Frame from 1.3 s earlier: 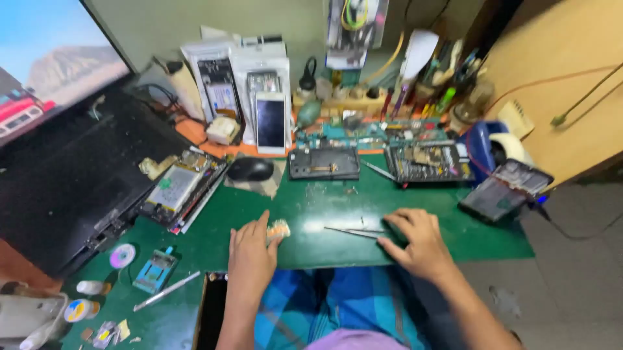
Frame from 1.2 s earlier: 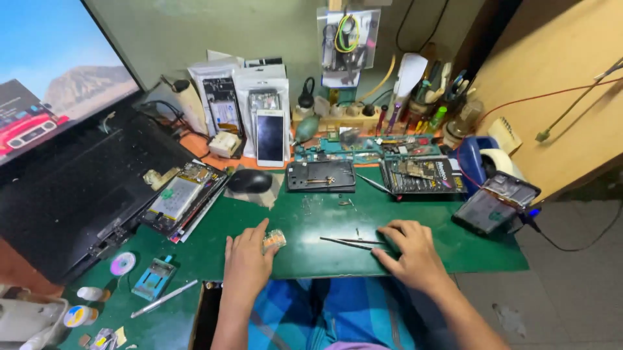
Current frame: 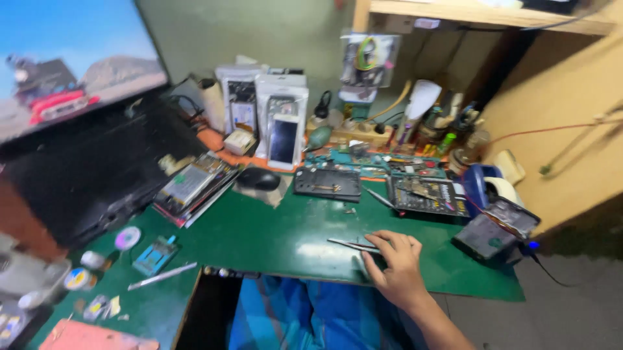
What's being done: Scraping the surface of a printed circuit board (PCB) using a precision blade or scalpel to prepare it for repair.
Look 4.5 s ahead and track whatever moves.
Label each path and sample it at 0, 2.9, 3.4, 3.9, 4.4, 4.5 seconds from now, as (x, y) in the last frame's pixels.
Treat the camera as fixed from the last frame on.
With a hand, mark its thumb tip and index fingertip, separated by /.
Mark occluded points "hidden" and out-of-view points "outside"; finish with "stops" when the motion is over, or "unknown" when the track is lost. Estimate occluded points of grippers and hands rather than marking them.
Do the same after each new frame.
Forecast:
metal tweezers: (356, 246) (356, 246) (351, 251) (245, 234) (212, 243) (211, 244)
left hand: (136, 333)/(134, 303) (122, 321)/(102, 316) outside outside outside outside
right hand: (363, 254)/(365, 239) (517, 59)/(531, 71) (366, 258)/(365, 251) (261, 234)/(265, 226) (227, 249)/(222, 241) (224, 250)/(222, 239)

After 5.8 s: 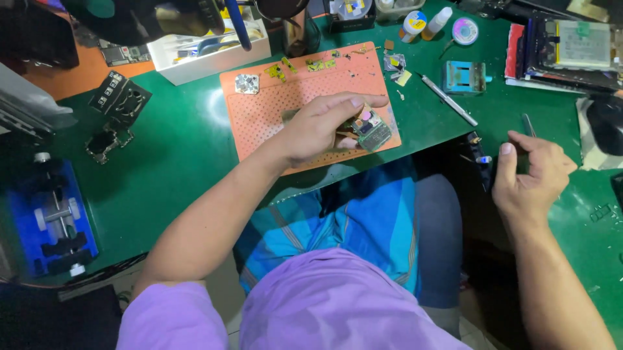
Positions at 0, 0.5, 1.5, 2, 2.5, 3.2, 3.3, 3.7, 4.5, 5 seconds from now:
small green circuit board: (368, 129) (357, 141) (313, 141) (314, 139) (314, 140) (309, 138) (309, 138) (315, 138) stops
silver-handled scalpel: (448, 99) (448, 99) (448, 99) (448, 99) (448, 99) (440, 98) (455, 95) (439, 129) (393, 204) (396, 194)
metal tweezers: (531, 131) (525, 130) (525, 130) (525, 130) (526, 132) (534, 156) stops
left hand: (361, 102)/(386, 105) (364, 119)/(372, 87) (299, 145)/(307, 107) (294, 146)/(308, 104) (297, 144)/(311, 102) (297, 149)/(310, 110) (298, 150)/(310, 109) (318, 148)/(328, 105) (349, 188)/(354, 182) (345, 181)/(365, 153)
right hand: (509, 146)/(511, 139) (504, 145)/(506, 137) (511, 151)/(503, 136) (514, 147)/(506, 137) (513, 144)/(508, 135) (451, 107)/(458, 111) (462, 107)/(473, 107) (449, 147)/(436, 130) (383, 219)/(365, 185) (388, 202)/(373, 184)

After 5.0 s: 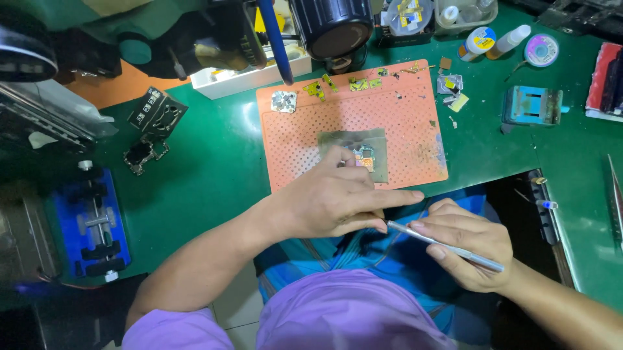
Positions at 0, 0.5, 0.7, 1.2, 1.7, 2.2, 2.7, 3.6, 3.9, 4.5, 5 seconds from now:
small green circuit board: (354, 158) (354, 158) (354, 158) (354, 158) (354, 158) (359, 164) (354, 165) (362, 167) (365, 167) (364, 168) (358, 176)
silver-handled scalpel: (444, 245) (455, 239) (454, 239) (440, 241) (440, 238) (451, 229) (426, 225) (405, 198) stops
left hand: (387, 225)/(414, 197) (388, 194)/(416, 194) (391, 202)/(415, 197) (385, 218)/(409, 190) (387, 213)/(410, 192) (359, 170)/(378, 137) (357, 178)/(360, 127) (342, 176)/(357, 132) (349, 171)/(361, 134) (332, 165)/(360, 130) (337, 178)/(359, 135)
right hand: (432, 250)/(417, 227) (443, 245)/(424, 217) (439, 244)/(422, 219) (426, 247)/(412, 223) (427, 244)/(412, 222) (440, 233)/(424, 213) (402, 221)/(396, 201) (389, 195)/(379, 180) (392, 189)/(382, 179) (386, 193)/(379, 182) (385, 190)/(381, 177)

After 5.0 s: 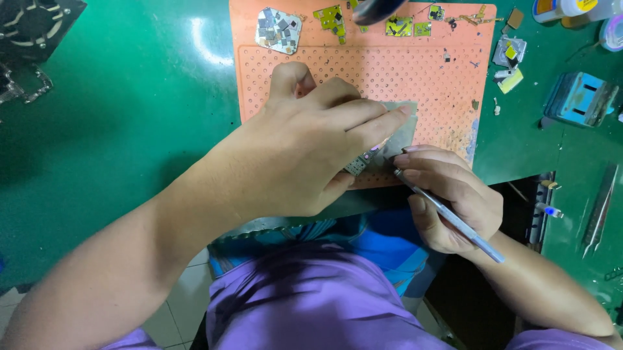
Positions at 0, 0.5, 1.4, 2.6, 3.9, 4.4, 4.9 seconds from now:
silver-handled scalpel: (447, 214) (435, 223) (428, 217) (424, 216) (423, 224) (437, 220) (444, 211)
left hand: (349, 169)/(400, 116) (352, 175)/(397, 94) (349, 183)/(400, 117) (352, 185)/(397, 112) (349, 185)/(399, 100) (352, 181)/(403, 107) (370, 195)/(393, 112)
right hand: (417, 198)/(408, 176) (398, 196)/(395, 180) (396, 201)/(386, 178) (391, 194)/(381, 175) (388, 197)/(377, 182) (409, 201)/(393, 180) (415, 189)/(411, 165)

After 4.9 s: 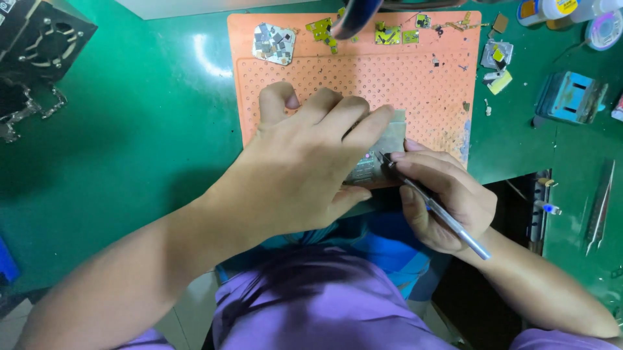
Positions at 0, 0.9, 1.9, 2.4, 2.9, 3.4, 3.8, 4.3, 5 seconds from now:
silver-handled scalpel: (438, 209) (440, 202) (425, 207) (422, 207) (423, 207) (423, 208) (423, 207) (419, 211) (421, 213)
left hand: (366, 196)/(383, 115) (365, 161)/(380, 126) (350, 188)/(344, 151) (361, 183)/(343, 153) (358, 182)/(342, 153) (348, 165)/(342, 154) (356, 174)/(342, 152) (364, 179)/(345, 155) (357, 169)/(346, 156)
right hand: (409, 189)/(404, 166) (412, 192)/(411, 157) (394, 183)/(384, 165) (394, 183)/(382, 165) (393, 182)/(382, 165) (395, 183)/(383, 165) (393, 185)/(382, 165) (388, 183)/(378, 167) (390, 184)/(380, 171)

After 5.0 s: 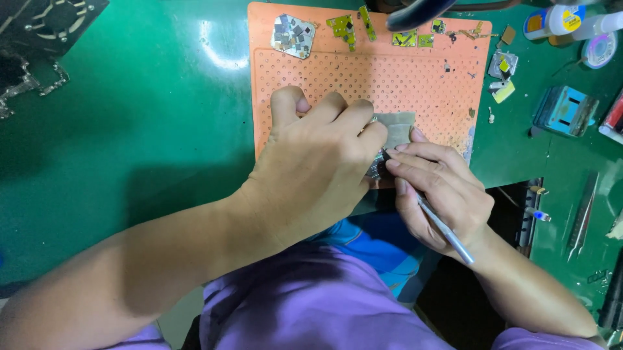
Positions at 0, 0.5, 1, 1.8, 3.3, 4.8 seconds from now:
silver-handled scalpel: (430, 211) (430, 215) (443, 205) (432, 204) (428, 214) (439, 209)
right hand: (400, 181)/(390, 168) (400, 183)/(391, 169) (414, 184)/(404, 164) (403, 180)/(395, 161) (397, 184)/(391, 171) (406, 182)/(400, 168)

